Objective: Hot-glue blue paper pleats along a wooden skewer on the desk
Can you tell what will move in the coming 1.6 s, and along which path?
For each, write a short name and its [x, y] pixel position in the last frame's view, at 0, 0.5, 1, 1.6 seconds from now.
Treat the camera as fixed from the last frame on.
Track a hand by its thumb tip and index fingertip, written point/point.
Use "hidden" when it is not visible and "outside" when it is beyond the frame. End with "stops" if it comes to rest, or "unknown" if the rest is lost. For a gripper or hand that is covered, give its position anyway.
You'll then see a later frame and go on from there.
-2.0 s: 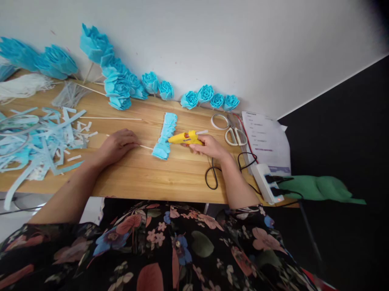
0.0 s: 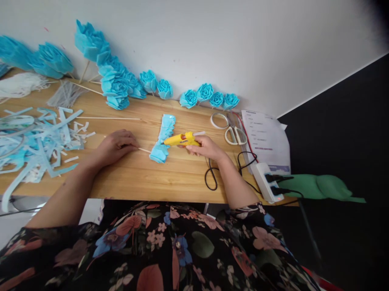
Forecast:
yellow hot glue gun: [183, 139] [186, 136] [188, 134] [189, 131]
left hand: [137, 145]/[137, 150] [137, 144]/[137, 150] [120, 159]/[133, 146] [147, 220]/[152, 217]

